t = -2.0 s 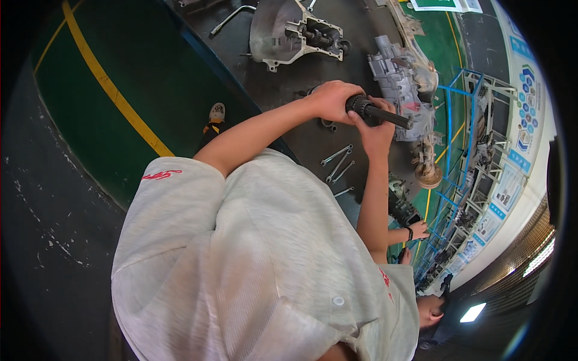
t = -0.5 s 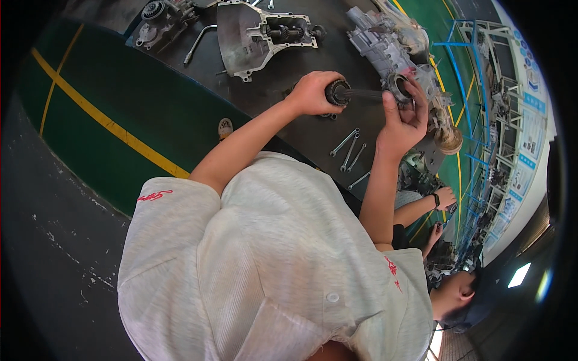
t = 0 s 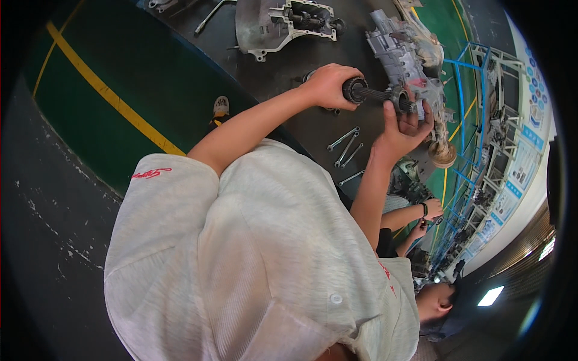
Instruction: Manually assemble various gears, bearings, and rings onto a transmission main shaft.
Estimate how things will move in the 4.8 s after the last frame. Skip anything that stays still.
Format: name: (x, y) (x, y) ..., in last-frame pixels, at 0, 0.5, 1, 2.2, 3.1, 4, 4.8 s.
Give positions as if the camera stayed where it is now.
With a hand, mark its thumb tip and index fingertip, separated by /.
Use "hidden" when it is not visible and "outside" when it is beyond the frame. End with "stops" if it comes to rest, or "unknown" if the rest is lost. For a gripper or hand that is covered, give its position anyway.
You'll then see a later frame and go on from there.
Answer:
splined transmission main shaft: (366, 92) (377, 92) (364, 79) (353, 88) (350, 88) (341, 89) (354, 89)
small gear with hub: (402, 99) (369, 89) (447, 109) (353, 105) (470, 115) (328, 123) (420, 117)
large toothed gear: (355, 90) (356, 88) (349, 78) (342, 85) (336, 85) (332, 83) (342, 85)
left hand: (354, 105)/(361, 81) (358, 103)/(362, 79) (354, 95)/(356, 70) (344, 100)/(353, 76) (345, 104)/(346, 77) (338, 99)/(341, 74) (346, 99)/(348, 74)
right hand: (383, 102)/(414, 103) (353, 93)/(376, 82) (428, 103)/(450, 101) (342, 107)/(362, 93) (451, 119)/(474, 113) (316, 123)/(337, 121) (402, 126)/(430, 102)

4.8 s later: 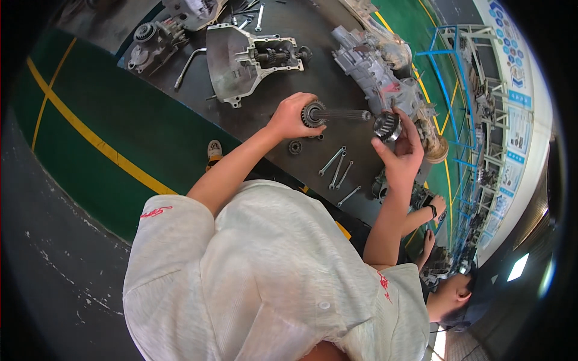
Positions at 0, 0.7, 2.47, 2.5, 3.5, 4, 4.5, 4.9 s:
splined transmission main shaft: (325, 114) (341, 112) (340, 104) (338, 104) (336, 105) (331, 109) (327, 103) (322, 105)
small gear with hub: (387, 126) (327, 111) (327, 105) (326, 105) (374, 101) (346, 126) (327, 117) (407, 123)
large toothed gear: (313, 114) (315, 113) (315, 108) (314, 107) (319, 107) (320, 109) (315, 106) (393, 104)
left hand: (320, 126)/(317, 101) (325, 127)/(323, 100) (327, 120)/(320, 95) (327, 120)/(321, 96) (332, 122)/(325, 98) (326, 121)/(320, 97) (312, 117)/(316, 92) (314, 120)/(315, 98)
right hand: (371, 141)/(394, 109) (320, 124)/(330, 99) (324, 112)/(343, 92) (322, 113)/(340, 93) (367, 108)/(380, 95) (331, 120)/(345, 102) (307, 118)/(327, 97) (375, 117)/(400, 91)

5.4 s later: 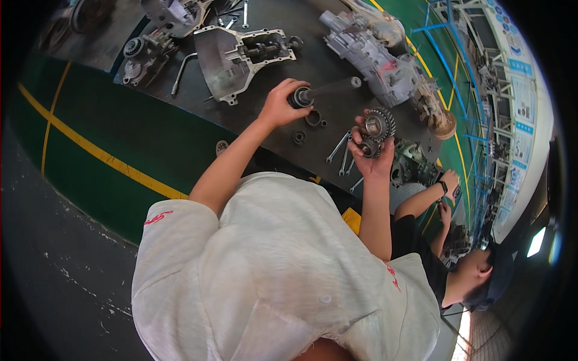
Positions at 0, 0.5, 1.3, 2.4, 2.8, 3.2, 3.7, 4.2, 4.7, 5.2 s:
splined transmission main shaft: (312, 94) (309, 94) (308, 95) (320, 100) (319, 98) (331, 97) (333, 91) (344, 96) (328, 95) (332, 101)
small gear with hub: (368, 147) (368, 155) hidden (412, 100) (357, 95) (314, 101) (321, 94) (337, 97) (419, 81) (385, 91)
large toothed gear: (377, 125) (381, 132) (321, 144) stops
left hand: (310, 109)/(309, 86) (309, 109)/(308, 86) (308, 109)/(307, 86) (315, 113)/(315, 91) (314, 113)/(314, 91) (314, 110)/(315, 88) (317, 106)/(317, 85) (324, 111)/(324, 91) (319, 109)/(318, 89) (321, 114)/(321, 94)
right hand: (395, 140)/(366, 111) (403, 150)/(364, 116) (312, 146)/(329, 144) (391, 97)/(401, 82) (329, 101)/(364, 59) (306, 110)/(328, 78) (305, 101)/(323, 87) (323, 106)/(333, 88) (404, 91)/(428, 73) (374, 87)/(393, 83)

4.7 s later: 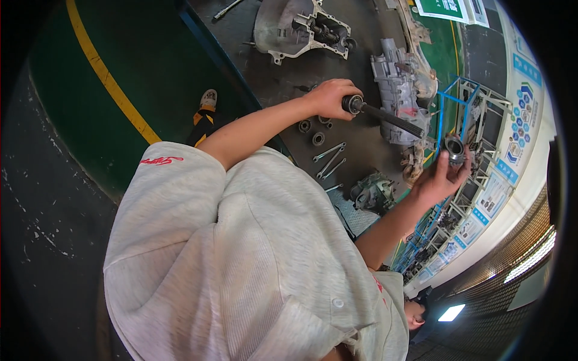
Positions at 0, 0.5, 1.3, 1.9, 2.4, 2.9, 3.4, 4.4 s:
splined transmission main shaft: (366, 108) (366, 115) (368, 112) (373, 107) (375, 107) (375, 108) (374, 112) (357, 90)
small gear with hub: (454, 150) (423, 138) (375, 113) (364, 103) (365, 103) (368, 105) (367, 108) (353, 91)
left hand: (351, 115)/(360, 99) (349, 120)/(360, 103) (352, 118)/(362, 101) (354, 113)/(362, 95) (356, 112)/(363, 95) (355, 112)/(363, 96) (353, 115)/(362, 99) (341, 100)/(353, 81)
right hand: (442, 150)/(462, 148) (418, 131)/(432, 137) (365, 107)/(391, 108) (357, 111)/(371, 99) (360, 106)/(372, 105) (354, 110)/(370, 101) (350, 106)/(367, 106) (338, 94)/(358, 91)

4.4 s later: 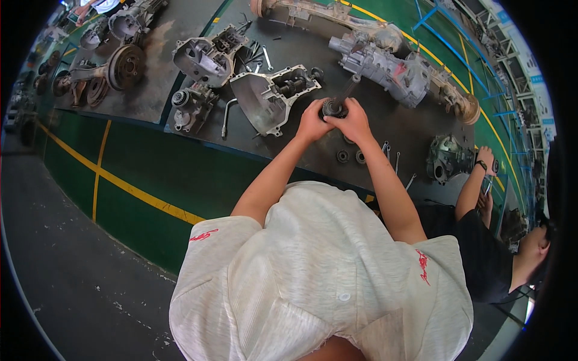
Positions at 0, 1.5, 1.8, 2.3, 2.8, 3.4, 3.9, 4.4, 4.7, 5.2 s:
splined transmission main shaft: (337, 104) (323, 111) (310, 118) (299, 129) (295, 132) (294, 129) (313, 99) (296, 119) (287, 128) (287, 138)
small gear with hub: (335, 107) hidden (331, 114) (311, 123) (298, 124) (294, 127) (293, 123) (280, 145) (274, 145) (286, 136)
left hand: (336, 120)/(330, 100) (350, 84)/(345, 93) (351, 93)/(340, 104) (329, 106)/(314, 115) (312, 113)/(297, 113) (317, 112)/(302, 112) (314, 102)/(292, 108) (317, 119)/(304, 113) (299, 148)/(295, 96) (296, 124)/(295, 111)
right hand: (327, 120)/(339, 103) (323, 131)/(326, 115) (322, 133)/(303, 139) (300, 132)/(290, 126) (309, 138)/(296, 128) (302, 133)/(288, 126) (316, 129)/(318, 111) (291, 134)/(292, 117) (289, 134)/(290, 117) (298, 127)/(303, 111)

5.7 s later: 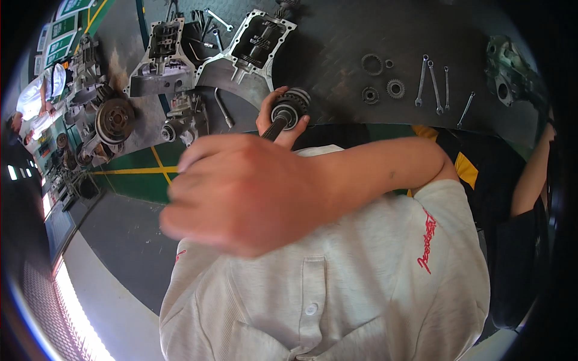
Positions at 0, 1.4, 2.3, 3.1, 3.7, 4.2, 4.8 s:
splined transmission main shaft: (283, 119) (278, 125) (286, 114) (274, 117) (280, 129) (295, 108) (275, 124)
small metal sleeve: (389, 63) (389, 63) hidden (278, 110) (287, 118) (257, 213) (375, 34)
right hand: (214, 221)/(203, 209) (389, 67)/(395, 53) (249, 196)/(233, 189) (287, 120)/(273, 105) (291, 133)/(278, 116) (265, 201)/(249, 187) (370, 40)/(374, 31)

